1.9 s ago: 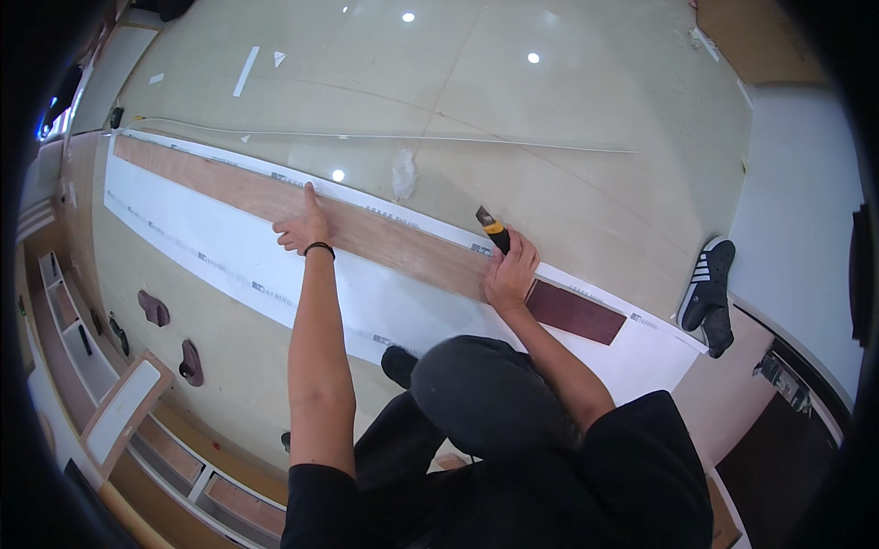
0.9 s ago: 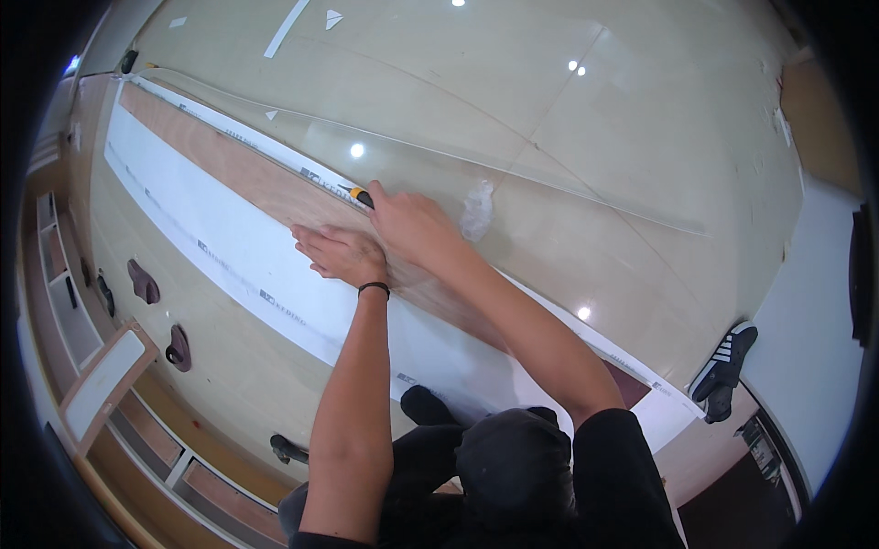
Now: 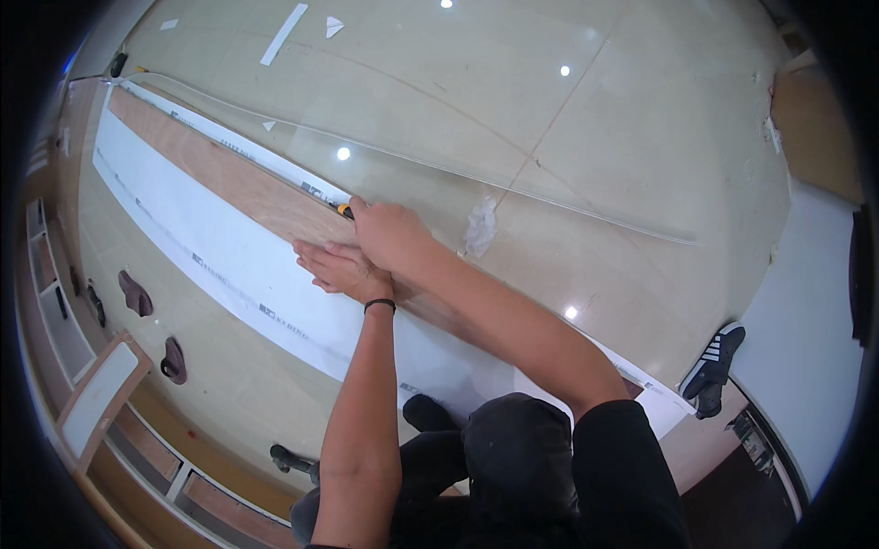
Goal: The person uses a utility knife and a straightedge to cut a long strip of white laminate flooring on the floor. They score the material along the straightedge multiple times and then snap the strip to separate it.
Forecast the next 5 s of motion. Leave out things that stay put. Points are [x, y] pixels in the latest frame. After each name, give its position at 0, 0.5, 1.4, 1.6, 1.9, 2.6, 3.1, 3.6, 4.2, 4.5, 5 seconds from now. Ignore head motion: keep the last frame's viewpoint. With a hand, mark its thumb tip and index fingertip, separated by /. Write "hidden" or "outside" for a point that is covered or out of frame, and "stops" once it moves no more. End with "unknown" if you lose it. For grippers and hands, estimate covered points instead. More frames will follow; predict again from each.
yellow and black utility knife: [346, 211] [335, 201] [336, 203] [335, 203] [335, 203] [369, 223] [466, 276] [537, 320] [374, 230] [351, 211] [349, 212]
right hand: [351, 229]/[366, 214] [348, 226]/[355, 208] [349, 219]/[353, 207] [351, 218]/[353, 205] [351, 219]/[353, 206] [381, 239]/[390, 226] [476, 290]/[483, 279] [545, 332]/[549, 320] [385, 250]/[396, 234] [362, 225]/[370, 214] [362, 226]/[370, 216]

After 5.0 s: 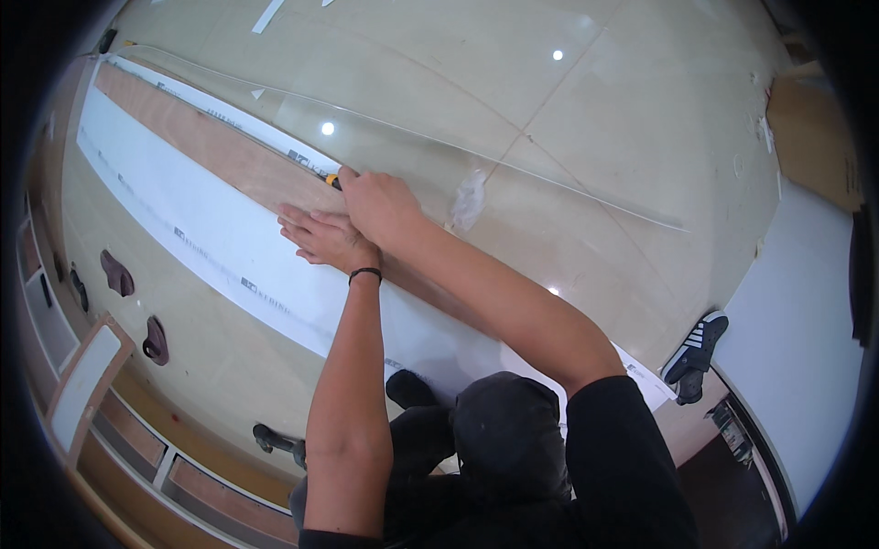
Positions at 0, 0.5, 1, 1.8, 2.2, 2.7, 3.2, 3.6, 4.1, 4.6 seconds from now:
yellow and black utility knife: [335, 181] [439, 240] [503, 283] [426, 241] [330, 175] [329, 175] [403, 219] [510, 287] [497, 283] [327, 174]
right hand: [348, 196]/[357, 186] [448, 255]/[455, 245] [512, 296]/[518, 284] [431, 261]/[443, 244] [342, 190]/[351, 181] [338, 195]/[351, 183] [431, 238]/[432, 227] [520, 300]/[527, 288] [508, 296]/[516, 288] [338, 189]/[351, 181]

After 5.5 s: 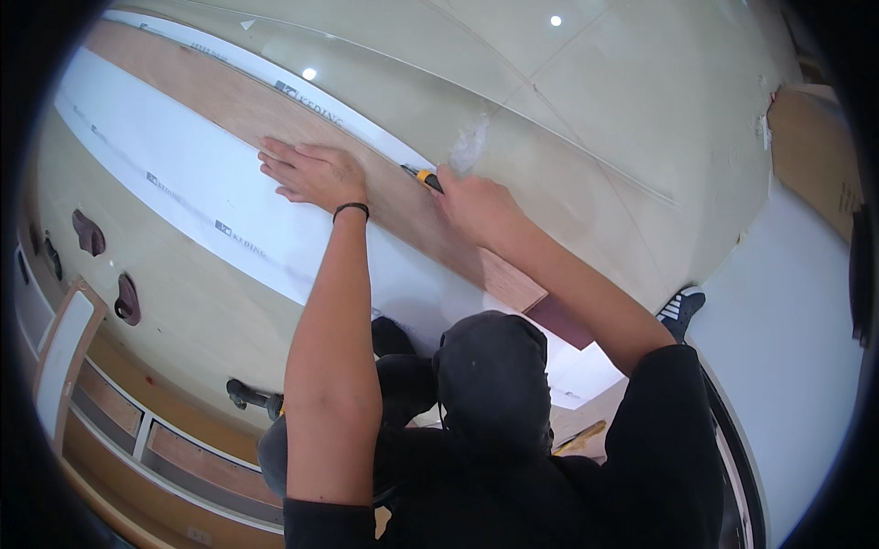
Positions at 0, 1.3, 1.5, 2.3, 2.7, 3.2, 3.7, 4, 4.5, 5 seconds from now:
yellow and black utility knife: [430, 180] [476, 225] [365, 139] [328, 116] [426, 178] [480, 220] [560, 283] [568, 278] [528, 241] [448, 191]
right hand: [435, 194]/[451, 188] [482, 244]/[494, 228] [375, 159]/[391, 147] [344, 135]/[357, 127] [431, 192]/[446, 186] [491, 237]/[502, 228] [556, 286]/[568, 280] [557, 286]/[564, 279] [529, 248]/[533, 232] [465, 202]/[473, 194]

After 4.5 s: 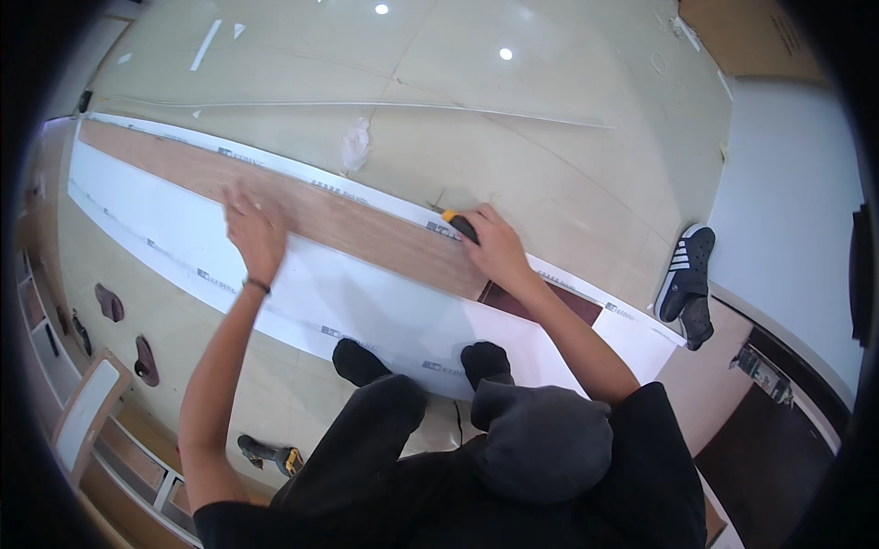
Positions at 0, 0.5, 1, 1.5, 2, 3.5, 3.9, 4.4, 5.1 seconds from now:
yellow and black utility knife: [459, 224] [365, 199] [375, 186] [355, 176] [312, 184] [384, 258] [361, 210] [336, 194] [338, 196]
left hand: [272, 204]/[238, 187] [363, 246]/[317, 203] [362, 251]/[315, 202] [357, 258]/[292, 195] unknown
right hand: [461, 230]/[462, 214] [384, 205]/[391, 197] [387, 203]/[395, 197] [360, 194]/[366, 178] [317, 192]/[327, 182] [395, 284]/[395, 246] [362, 229]/[373, 210] [344, 205]/[350, 191] [359, 207]/[358, 195]

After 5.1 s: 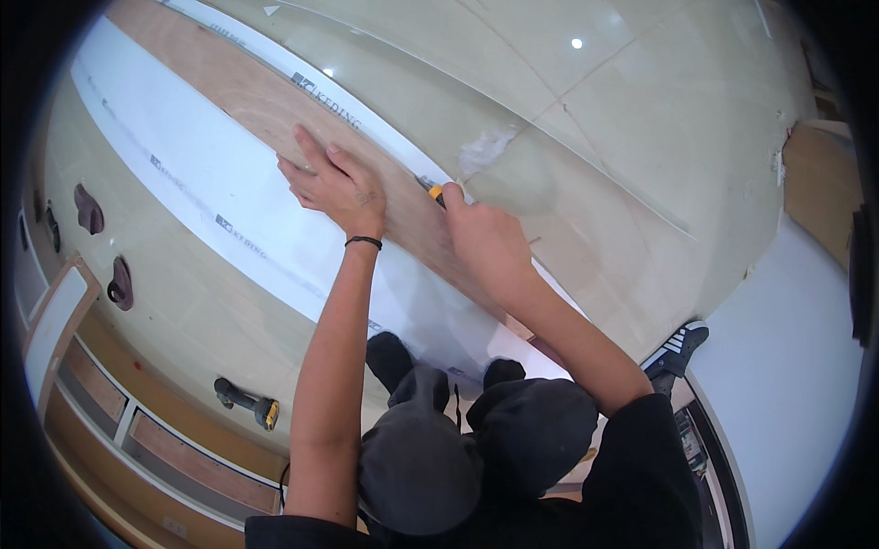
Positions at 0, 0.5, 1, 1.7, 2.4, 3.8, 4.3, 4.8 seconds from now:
yellow and black utility knife: [438, 195] [471, 227] [489, 240] [516, 222] [510, 221] [491, 240] [490, 244] [504, 258]
right hand: [461, 221]/[461, 204] [491, 249]/[492, 233] [500, 259]/[506, 246] [504, 246]/[520, 232] [502, 240]/[517, 229] [489, 252]/[502, 242] [495, 264]/[510, 252] [503, 273]/[518, 258]

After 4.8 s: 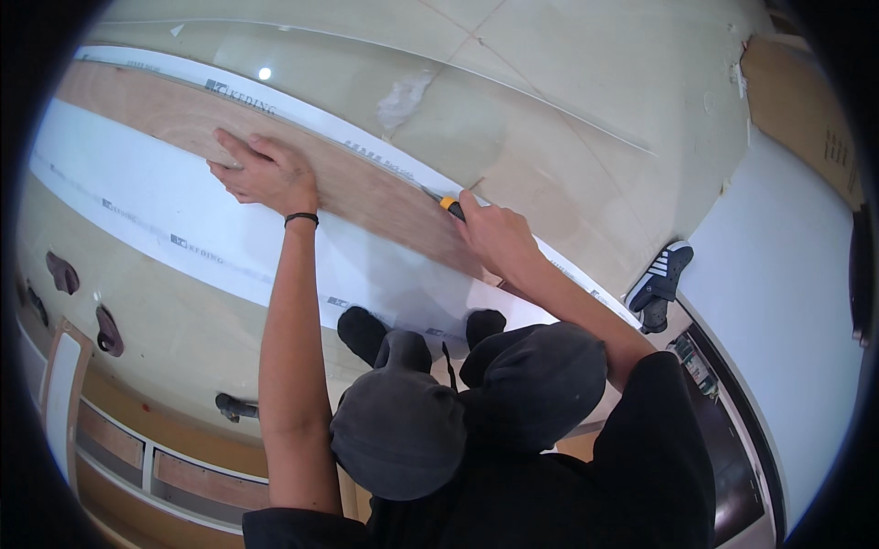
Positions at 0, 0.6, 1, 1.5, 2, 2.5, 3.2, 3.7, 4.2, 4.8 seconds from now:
yellow and black utility knife: [453, 207] [437, 155] [432, 116] [439, 175] [454, 196] [394, 179] [402, 109] [372, 140] [390, 114] [353, 131]
long wooden straightedge: [202, 121] [202, 121] [202, 121] [202, 121] [202, 121] [202, 121] [184, 63] [190, 79] [204, 82] [180, 89]
large white laminate sheet: [176, 192] [176, 192] [176, 192] [176, 192] [176, 192] [176, 192] [176, 192] [184, 171] [177, 175] [166, 180]
narrow white laminate strip: [279, 103] [281, 104] [296, 57] [207, 45] [186, 46] stops
right hand: [455, 222]/[468, 204] [426, 174]/[442, 165] [434, 140]/[452, 139] [440, 192]/[441, 164] [452, 223]/[463, 188] [383, 196]/[393, 163] [366, 143]/[413, 122] [343, 178]/[390, 143] [362, 135]/[402, 123] [334, 154]/[371, 131]

